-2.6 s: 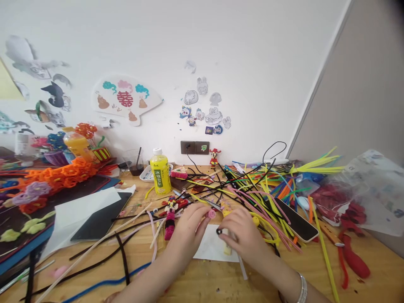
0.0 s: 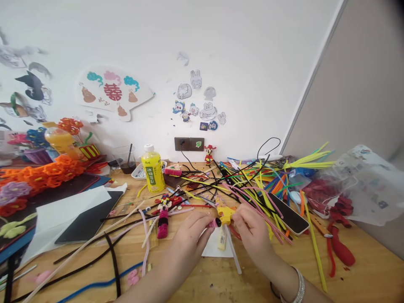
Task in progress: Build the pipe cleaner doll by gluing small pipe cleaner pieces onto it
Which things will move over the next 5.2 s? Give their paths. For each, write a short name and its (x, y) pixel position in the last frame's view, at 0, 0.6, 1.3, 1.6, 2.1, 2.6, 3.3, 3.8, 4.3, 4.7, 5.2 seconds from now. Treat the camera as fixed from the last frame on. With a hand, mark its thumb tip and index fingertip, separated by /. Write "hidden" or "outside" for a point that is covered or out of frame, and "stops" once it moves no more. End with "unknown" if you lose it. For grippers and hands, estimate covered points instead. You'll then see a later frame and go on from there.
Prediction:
pink coiled pipe cleaner piece: (213, 224) (214, 224) (214, 225) (214, 223) (214, 224) (215, 226) (216, 228) (216, 228) (209, 220) (204, 214) (201, 208)
small black pipe cleaner coil: (218, 222) (219, 224) (218, 224) (219, 223) (218, 222) (220, 225) (221, 228) (221, 229) (219, 230) (208, 211) (205, 204)
cream lighter: (222, 242) (222, 242) (222, 242) (222, 242) (222, 242) (222, 242) (222, 242) (222, 242) (222, 242) (222, 242) (217, 233)
left hand: (212, 226)/(218, 223) (211, 227)/(218, 225) (212, 228)/(218, 226) (212, 227)/(218, 225) (211, 230)/(217, 224) (214, 230)/(219, 229) (215, 230)/(220, 232) (218, 231)/(223, 229) (220, 232)/(224, 229) (207, 213)/(206, 212) (204, 209)/(203, 211)
right hand: (235, 213)/(237, 229) (224, 218)/(227, 234) (222, 219)/(223, 228) (233, 209)/(235, 221) (222, 226)/(217, 220) (218, 228)/(218, 226) (222, 233)/(217, 224) (221, 232)/(216, 228) (221, 236)/(214, 227) (224, 239)/(221, 237) (219, 232)/(217, 233)

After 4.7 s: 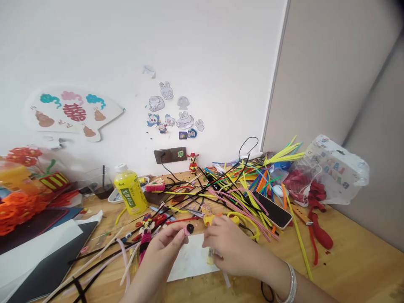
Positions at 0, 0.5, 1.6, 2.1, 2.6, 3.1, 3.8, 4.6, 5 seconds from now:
pink coiled pipe cleaner piece: (186, 231) (182, 226) (188, 235) (194, 236) stops
small black pipe cleaner coil: (190, 228) (185, 220) (195, 229) (201, 232) (201, 234) (201, 234) (202, 234) stops
cream lighter: (211, 256) (204, 248) (209, 224) (213, 237) (214, 239) (214, 237) (216, 240) (216, 239) (216, 237)
left hand: (188, 230)/(189, 229) (183, 228)/(185, 228) (189, 237)/(192, 239) (192, 241)/(197, 238) (192, 242)/(197, 236) (194, 243)/(198, 236) (193, 245)/(199, 236) (192, 241)/(198, 245) (192, 243)/(196, 253)
right hand: (211, 254)/(208, 253) (207, 246)/(205, 248) (208, 231)/(202, 233) (211, 236)/(215, 249) (212, 238)/(224, 246) (210, 238)/(221, 248) (210, 242)/(222, 250) (210, 240)/(221, 248) (210, 237)/(221, 247)

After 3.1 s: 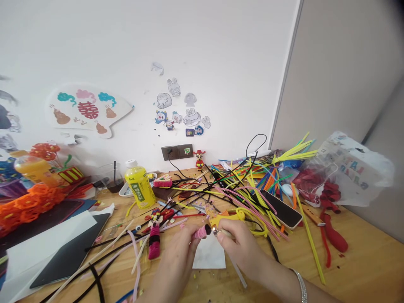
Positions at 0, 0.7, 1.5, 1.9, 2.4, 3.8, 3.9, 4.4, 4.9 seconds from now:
left hand: (201, 237)/(205, 231) (200, 239)/(206, 231) (199, 235)/(205, 240) (200, 238)/(203, 247) (200, 239)/(204, 246) (200, 238)/(206, 237) (200, 238)/(206, 236) (200, 239)/(205, 232) (195, 238)/(200, 229)
right hand: (217, 234)/(228, 243) (217, 238)/(229, 246) (217, 236)/(228, 244) (217, 233)/(229, 243) (217, 234)/(228, 244) (217, 242)/(225, 249) (217, 242)/(225, 249) (216, 242)/(228, 248) (215, 239)/(228, 246)

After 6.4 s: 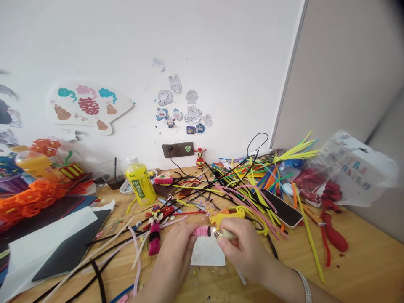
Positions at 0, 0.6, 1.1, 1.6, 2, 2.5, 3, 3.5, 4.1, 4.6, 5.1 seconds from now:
pink coiled pipe cleaner piece: (201, 231) (201, 231) (200, 231) (199, 231) (202, 234) (208, 242) (206, 240) (205, 235) (207, 237) stops
small black pipe cleaner coil: (209, 231) (208, 231) (208, 232) (206, 230) (206, 230) (210, 239) (207, 233) (207, 227) stops
cream lighter: (226, 235) (223, 237) (225, 235) (229, 229) (230, 240) (227, 246) (225, 235) (228, 230) stops
left hand: (196, 236)/(202, 230) (194, 237)/(200, 230) (195, 236)/(202, 231) (196, 233)/(205, 241) (204, 233)/(213, 254) (213, 242)/(218, 257) (210, 237)/(213, 252) (209, 235)/(207, 258) (209, 234)/(211, 255) (209, 234)/(211, 253) (210, 236)/(209, 256)
right hand: (217, 237)/(230, 244) (216, 240)/(229, 246) (217, 239)/(228, 245) (220, 232)/(231, 242) (212, 241)/(208, 230) (207, 247)/(206, 253) (211, 239)/(206, 230) (220, 234)/(231, 240) (222, 236)/(233, 242) (222, 235)/(232, 242) (222, 236)/(228, 243)

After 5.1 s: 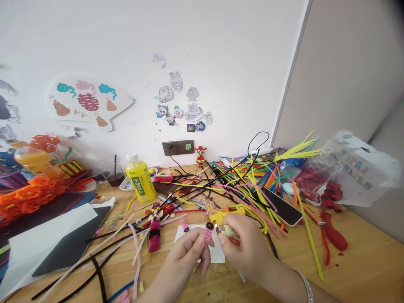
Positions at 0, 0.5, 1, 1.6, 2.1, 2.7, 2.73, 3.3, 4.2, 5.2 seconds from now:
cream lighter: (228, 231) (228, 232) (229, 233) (227, 232) (226, 232) (227, 231) (227, 231) (226, 231) (226, 230) (235, 225)
left hand: (210, 233)/(209, 254) (211, 233)/(210, 250) (211, 233)/(210, 248) (212, 235)/(212, 246) (213, 236)/(208, 243) (209, 235)/(205, 239) (208, 235)/(205, 239) (202, 238)/(202, 235) (198, 238)/(201, 239) (207, 233)/(207, 239)
right hand: (222, 234)/(228, 241) (221, 235)/(226, 241) (221, 235)/(227, 241) (220, 235)/(227, 240) (219, 235)/(228, 240) (221, 233)/(230, 239) (221, 233)/(230, 240) (220, 233)/(229, 240) (221, 232)/(230, 239) (219, 227)/(215, 221)

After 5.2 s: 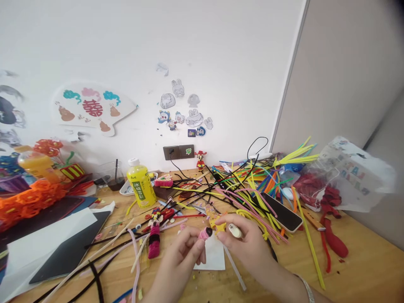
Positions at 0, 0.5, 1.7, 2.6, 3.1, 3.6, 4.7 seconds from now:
pink coiled pipe cleaner piece: (203, 236) (208, 244) (164, 219) (141, 244) (137, 247) (141, 242) (157, 226)
small black pipe cleaner coil: (209, 231) (212, 241) (169, 223) hidden hidden hidden (156, 233)
cream lighter: (235, 231) (236, 249) hidden hidden (232, 211) stops
pink pipe cleaner piece with black tip: (182, 226) (182, 226) (182, 226) (182, 226) (185, 233) hidden (171, 223)
magenta and black pipe cleaner doll: (154, 237) (154, 237) (154, 237) (154, 237) (154, 237) (154, 237) (165, 218)
left hand: (207, 238)/(207, 244) (212, 244)/(215, 255) (167, 211)/(163, 226) (152, 235)/(140, 245) (145, 237)/(138, 245) (154, 234)/(146, 242) (163, 215)/(164, 216)
right hand: (219, 233)/(216, 226) (216, 240)/(212, 239) (225, 210)/(225, 217) (232, 203)/(228, 204) (186, 229)/(185, 231) (163, 232)/(161, 241) (167, 217)/(163, 225)

